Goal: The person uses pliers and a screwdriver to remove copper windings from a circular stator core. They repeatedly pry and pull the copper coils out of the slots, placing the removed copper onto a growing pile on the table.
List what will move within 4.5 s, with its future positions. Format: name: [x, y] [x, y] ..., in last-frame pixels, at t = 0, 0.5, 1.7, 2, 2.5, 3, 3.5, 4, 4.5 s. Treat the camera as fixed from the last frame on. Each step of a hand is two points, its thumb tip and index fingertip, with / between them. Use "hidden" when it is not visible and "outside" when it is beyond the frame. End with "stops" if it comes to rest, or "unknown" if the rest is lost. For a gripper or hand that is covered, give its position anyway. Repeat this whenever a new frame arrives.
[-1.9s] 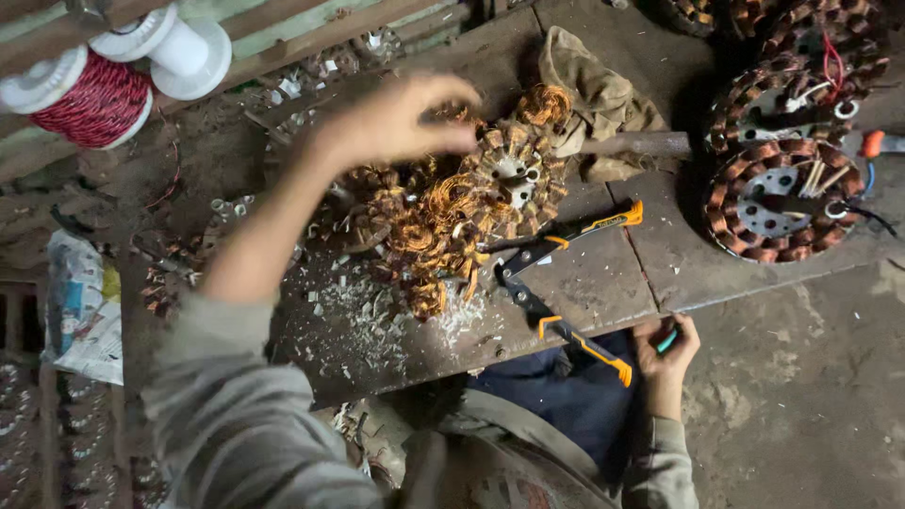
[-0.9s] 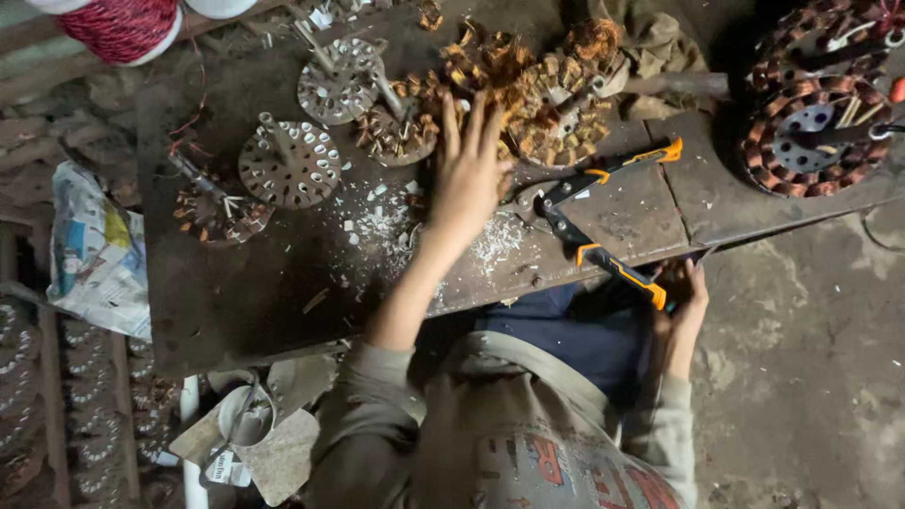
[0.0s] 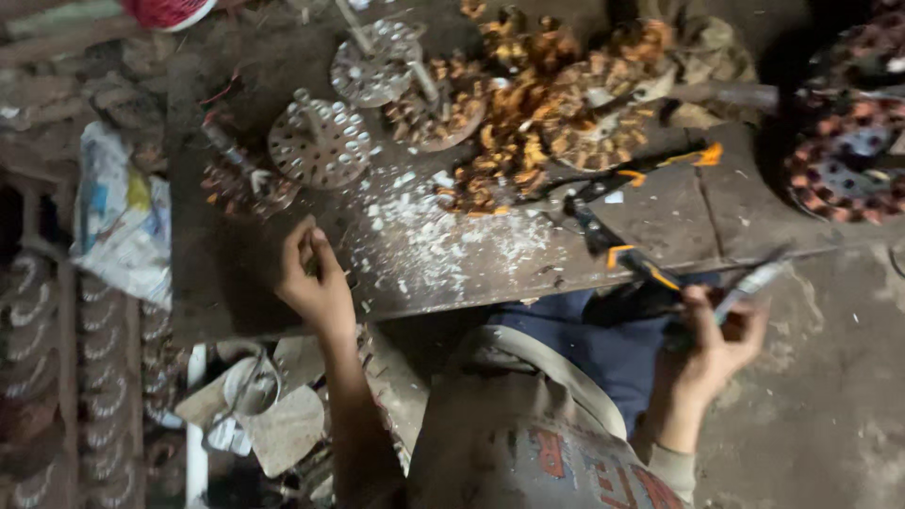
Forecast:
green-handled pliers: [733, 297] [750, 265] [629, 300] [499, 319] [510, 308] [498, 283] [505, 279] [492, 250] [493, 267]
stator core with copper windings: [249, 181] [252, 185] [326, 252] [419, 245] [433, 235] [418, 224] [427, 224] stops
left hand: [317, 236]/[309, 222] [274, 222]/[252, 196] [268, 240]/[268, 238] [400, 222]/[384, 214] [444, 229]/[435, 236] [361, 148]/[377, 203] [379, 145]/[397, 188] [431, 256]/[430, 216] [440, 246]/[427, 217]
right hand: [690, 292]/[716, 310] [780, 264]/[763, 268] [623, 332]/[636, 327] [510, 338]/[502, 333] [520, 322]/[512, 324] [496, 309]/[505, 308] [502, 292]/[509, 300] [504, 279]/[521, 295] [521, 278]/[522, 290]

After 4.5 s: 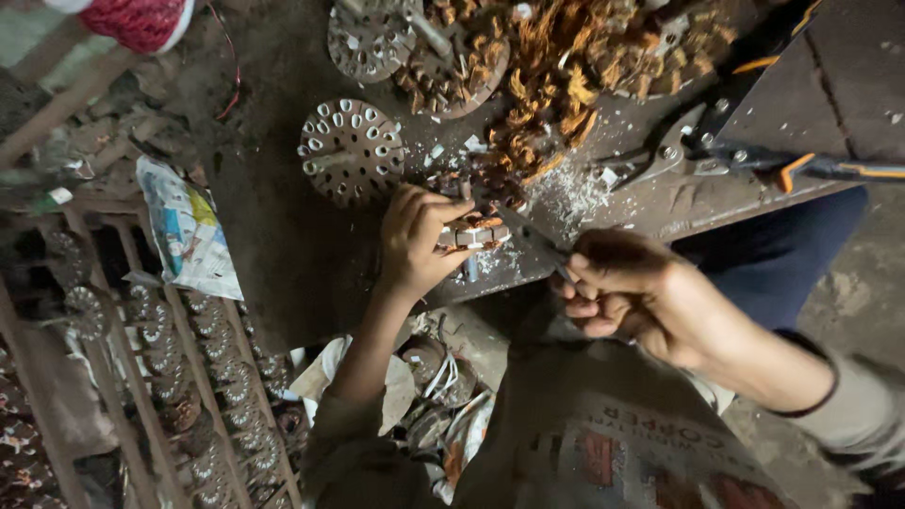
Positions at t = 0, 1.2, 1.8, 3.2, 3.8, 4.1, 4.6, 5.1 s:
green-handled pliers: [549, 253] [537, 220] [537, 243] [635, 89] [556, 180] [567, 186] [554, 215] [567, 269]
stator core with copper windings: [465, 221] [478, 221] [475, 215] [446, 205] [450, 213] [447, 210] [451, 219] [467, 223]
left hand: [485, 231]/[463, 208] [495, 252]/[474, 220] [482, 236]/[460, 213] [469, 225]/[436, 197] [467, 230]/[438, 213] [459, 254]/[455, 237] [459, 253]/[464, 232] [470, 240]/[465, 227]
right hand: [584, 264]/[587, 274] [600, 267]/[584, 234] [548, 283]/[567, 281] [695, 151]/[694, 112] [662, 198]/[628, 181] [641, 196]/[620, 198] [609, 216]/[595, 224] [609, 326]/[584, 288]

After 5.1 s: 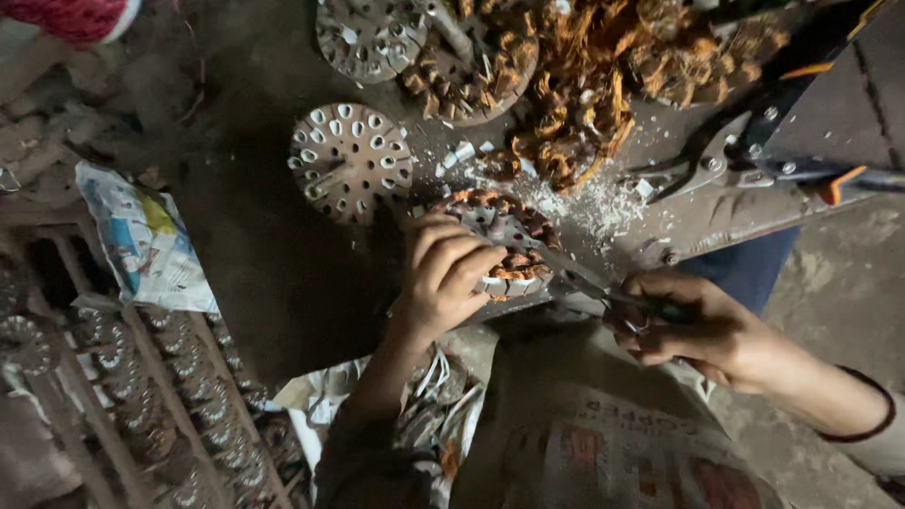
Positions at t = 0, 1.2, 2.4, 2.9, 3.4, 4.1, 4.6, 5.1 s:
green-handled pliers: [601, 288] [588, 281] [728, 245] [643, 279] [632, 307] [610, 303] [596, 266] [579, 300]
stator core with copper windings: [493, 245] [493, 231] [541, 161] [510, 221] [519, 232] [506, 233] stops
empty white plastic spool: hidden outside [495, 267] [516, 294] [516, 285] stops
left hand: [494, 261]/[495, 251] outside [455, 292]/[468, 266] [454, 309]/[463, 282] [518, 164]/[501, 155] [510, 171]/[492, 165] [512, 167]/[495, 150] [510, 159]/[491, 164]
right hand: [652, 351]/[620, 309] [620, 335]/[605, 318] [782, 339]/[755, 308] [712, 348]/[694, 315] [685, 359]/[661, 321] [665, 372]/[656, 348] [698, 337]/[703, 331] [593, 334]/[603, 329]

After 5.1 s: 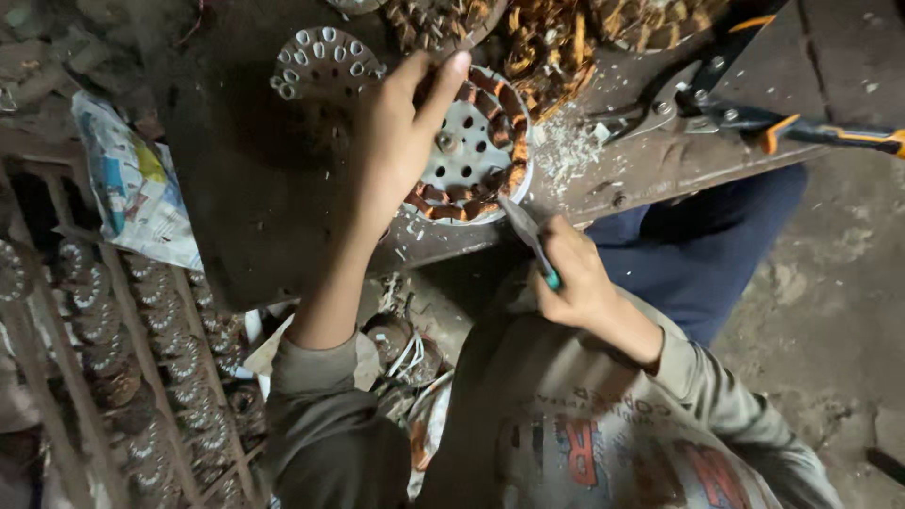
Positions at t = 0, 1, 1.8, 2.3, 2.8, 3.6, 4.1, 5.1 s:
green-handled pliers: [532, 238] [514, 214] [572, 251] [587, 137] [574, 199] [573, 197] [543, 212] [594, 224]
stator core with copper windings: [455, 144] [441, 133] [436, 128] [433, 134] [444, 132] stops
left hand: [461, 61]/[452, 83] [425, 46]/[416, 76] [389, 67]/[394, 98] [445, 88]/[435, 50] [443, 79]/[424, 59] [443, 76]/[434, 50] [446, 79]/[436, 54] [433, 76]/[412, 58]
right hand: [543, 273]/[550, 265] [540, 269]/[538, 250] [550, 283]/[558, 233] [591, 183]/[557, 169] [643, 262]/[637, 230] [632, 234]/[607, 231] [606, 262]/[547, 222] [615, 257]/[596, 234]

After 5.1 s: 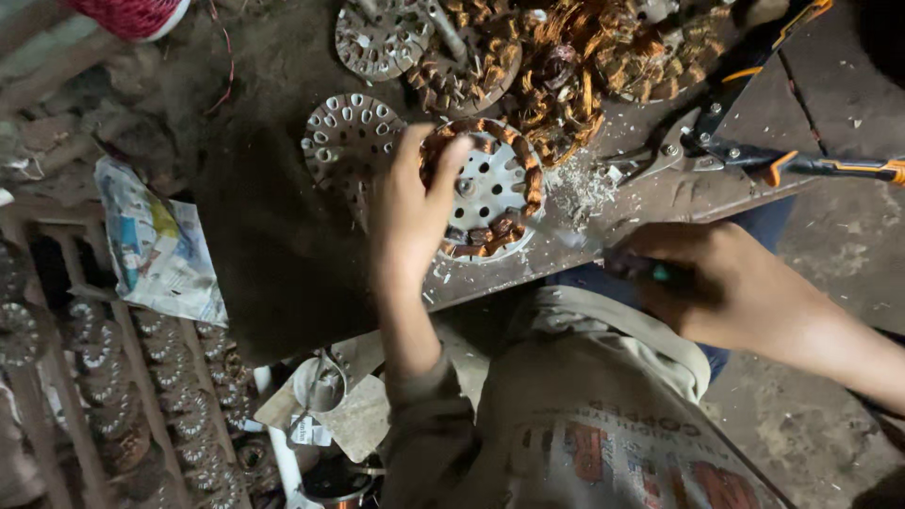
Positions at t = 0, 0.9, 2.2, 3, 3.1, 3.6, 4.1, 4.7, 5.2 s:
green-handled pliers: [622, 263] [569, 262] [618, 182] [609, 227] [603, 220] [576, 237] [557, 236] [559, 245] [557, 210]
left hand: [466, 139]/[442, 123] [470, 142]/[454, 122] [453, 132]/[437, 124] [481, 135]/[467, 122] [481, 136]/[467, 122] [470, 133]/[459, 123] [474, 135]/[459, 122] [477, 125]/[463, 105] [469, 122]/[454, 108]
right hand: [647, 294]/[624, 272] [591, 278]/[568, 273] [621, 208]/[621, 162] [643, 273]/[619, 228] [658, 254]/[651, 238] [607, 276]/[590, 247] [602, 291]/[589, 270] [592, 276]/[574, 274] [605, 268]/[599, 226]

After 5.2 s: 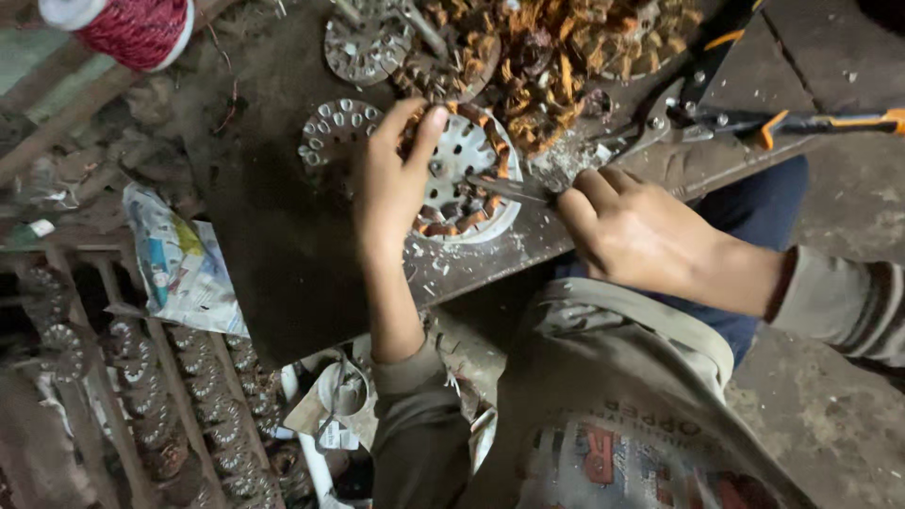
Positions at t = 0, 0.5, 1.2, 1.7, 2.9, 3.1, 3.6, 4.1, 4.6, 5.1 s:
green-handled pliers: [530, 194] [520, 218] [569, 167] [564, 213] [517, 201] [543, 197] [537, 217] [549, 212] [531, 218] [504, 193]
stator core with copper windings: [447, 170] [448, 177] [433, 179] [432, 181] [429, 178] [430, 178] [428, 162] [432, 174] [426, 155] [425, 179]
left hand: [436, 116]/[424, 106] [445, 121]/[435, 107] [409, 133]/[398, 132] [410, 125]/[416, 113] [414, 124]/[418, 111] [414, 123]/[422, 112] [420, 110]/[427, 99] [424, 115]/[436, 107] [428, 101]/[435, 87] [412, 130]/[414, 121]
right hand: [584, 247]/[573, 205] [557, 257]/[564, 237] [574, 179]/[553, 196] [602, 242]/[571, 214] [613, 230]/[567, 195] [608, 224]/[556, 198] [594, 264]/[556, 254] [604, 240]/[560, 213] [583, 273]/[553, 265] [593, 230]/[579, 192]

